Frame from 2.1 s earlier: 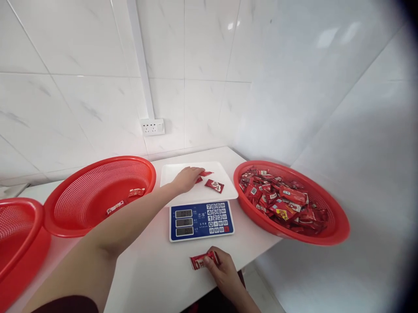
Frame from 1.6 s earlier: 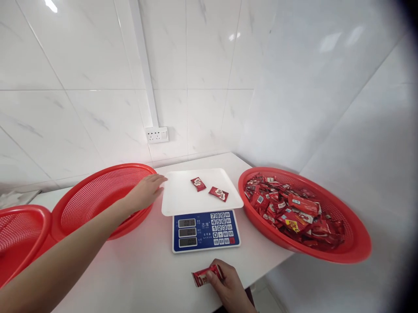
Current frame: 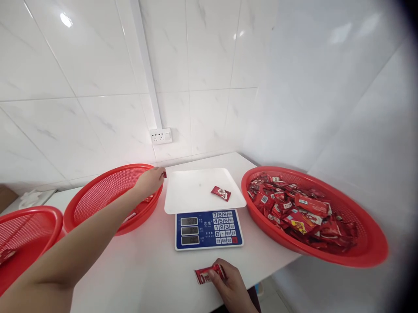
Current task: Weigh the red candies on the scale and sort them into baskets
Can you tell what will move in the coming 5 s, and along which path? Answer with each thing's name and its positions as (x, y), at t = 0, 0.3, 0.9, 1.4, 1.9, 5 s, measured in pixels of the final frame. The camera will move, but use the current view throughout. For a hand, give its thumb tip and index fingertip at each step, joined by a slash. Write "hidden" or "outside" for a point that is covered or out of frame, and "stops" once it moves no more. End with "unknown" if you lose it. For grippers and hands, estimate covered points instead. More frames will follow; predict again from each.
long red candy bar with white label: (208, 275) (208, 275) (208, 272) (211, 268) (211, 200) (209, 199)
dark red candy with white characters: (163, 175) hidden hidden hidden (134, 193) (134, 193)
dark red candy with white characters: (221, 193) (221, 193) (211, 188) (173, 196) (139, 204) (139, 204)
left hand: (162, 175)/(165, 176) (167, 180)/(169, 176) (204, 187)/(213, 188) (146, 206)/(155, 201) (205, 285)/(215, 294) (205, 270)/(212, 273)
right hand: (209, 267)/(215, 282) (208, 268)/(217, 282) (209, 268)/(216, 283) (215, 263)/(214, 275) (213, 198)/(210, 203) (268, 181)/(267, 177)

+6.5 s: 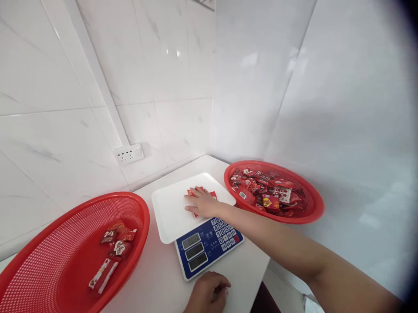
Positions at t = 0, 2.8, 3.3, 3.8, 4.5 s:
small orange candy: (191, 191) (183, 195) stops
handful of red candies: hidden hidden hidden (251, 175) (221, 183)
right hand: (185, 208)/(184, 195) (261, 180)/(259, 180) (261, 175)/(262, 175) (247, 168)/(245, 170) (217, 179)/(217, 180)

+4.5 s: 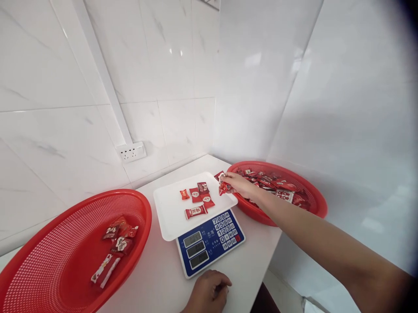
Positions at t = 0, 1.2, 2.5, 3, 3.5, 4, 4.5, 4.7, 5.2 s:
red candy with white square label: hidden hidden hidden hidden (258, 182) (186, 202) stops
red packet with dark round logo: hidden (252, 184) (226, 282) (232, 290) (233, 292) (234, 294) (233, 292) (231, 284) (231, 280)
left hand: (223, 289)/(232, 286) (226, 288)/(233, 286) (233, 293)/(224, 293) (240, 299)/(234, 300) (240, 304)/(234, 299) (240, 309)/(234, 298) (240, 306)/(235, 297) (235, 291)/(232, 294) (235, 284)/(233, 292)
right hand: (219, 178)/(219, 179) (249, 187)/(246, 182) (227, 278)/(242, 295) (264, 198)/(261, 192) (258, 181)/(256, 188) (220, 205)/(215, 200) (243, 255)/(243, 273) (248, 273)/(246, 285) (231, 274)/(241, 293)

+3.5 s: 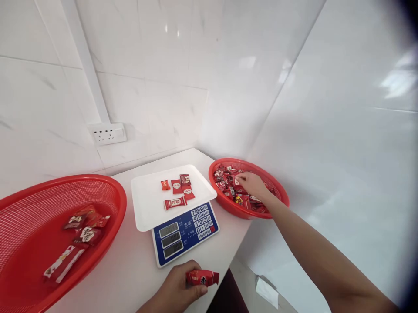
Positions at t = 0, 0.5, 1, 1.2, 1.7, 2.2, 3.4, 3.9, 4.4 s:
red candy with white square label: (238, 178) (166, 193) stops
red packet with dark round logo: (202, 278) (204, 280) (203, 278) (201, 271) (202, 267) (205, 265) (212, 263) (209, 263) (208, 265)
left hand: (208, 289)/(203, 284) (207, 292)/(203, 283) (208, 290)/(204, 282) (205, 277)/(201, 280) (206, 270)/(203, 277) (206, 266)/(203, 276) unknown
right hand: (238, 178)/(234, 183) (200, 198)/(195, 192) (215, 244)/(213, 260) (218, 261)/(215, 271) (203, 262)/(210, 278) (204, 262)/(210, 277) (212, 255)/(217, 269) (208, 257)/(209, 269) (208, 259)/(211, 272)

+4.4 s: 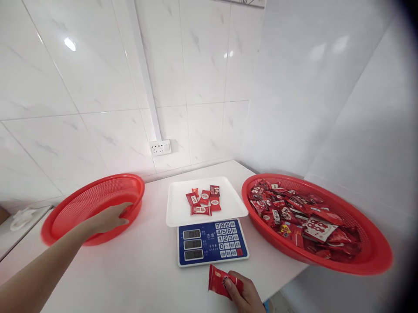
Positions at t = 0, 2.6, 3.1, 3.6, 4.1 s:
red square candy with white circle: (205, 197) (205, 197) (205, 197) (201, 191) (150, 191)

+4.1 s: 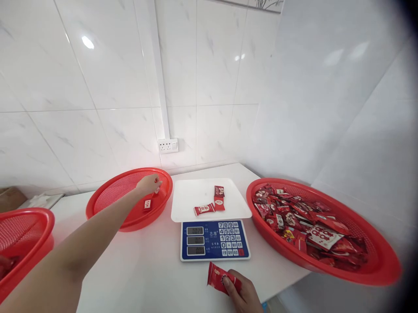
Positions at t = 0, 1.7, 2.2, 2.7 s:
small maroon candy: (219, 190) (220, 193) (172, 177) hidden
left hand: (163, 181)/(161, 181) (223, 198)/(222, 194) (173, 178)/(177, 176) (206, 279)/(205, 284)

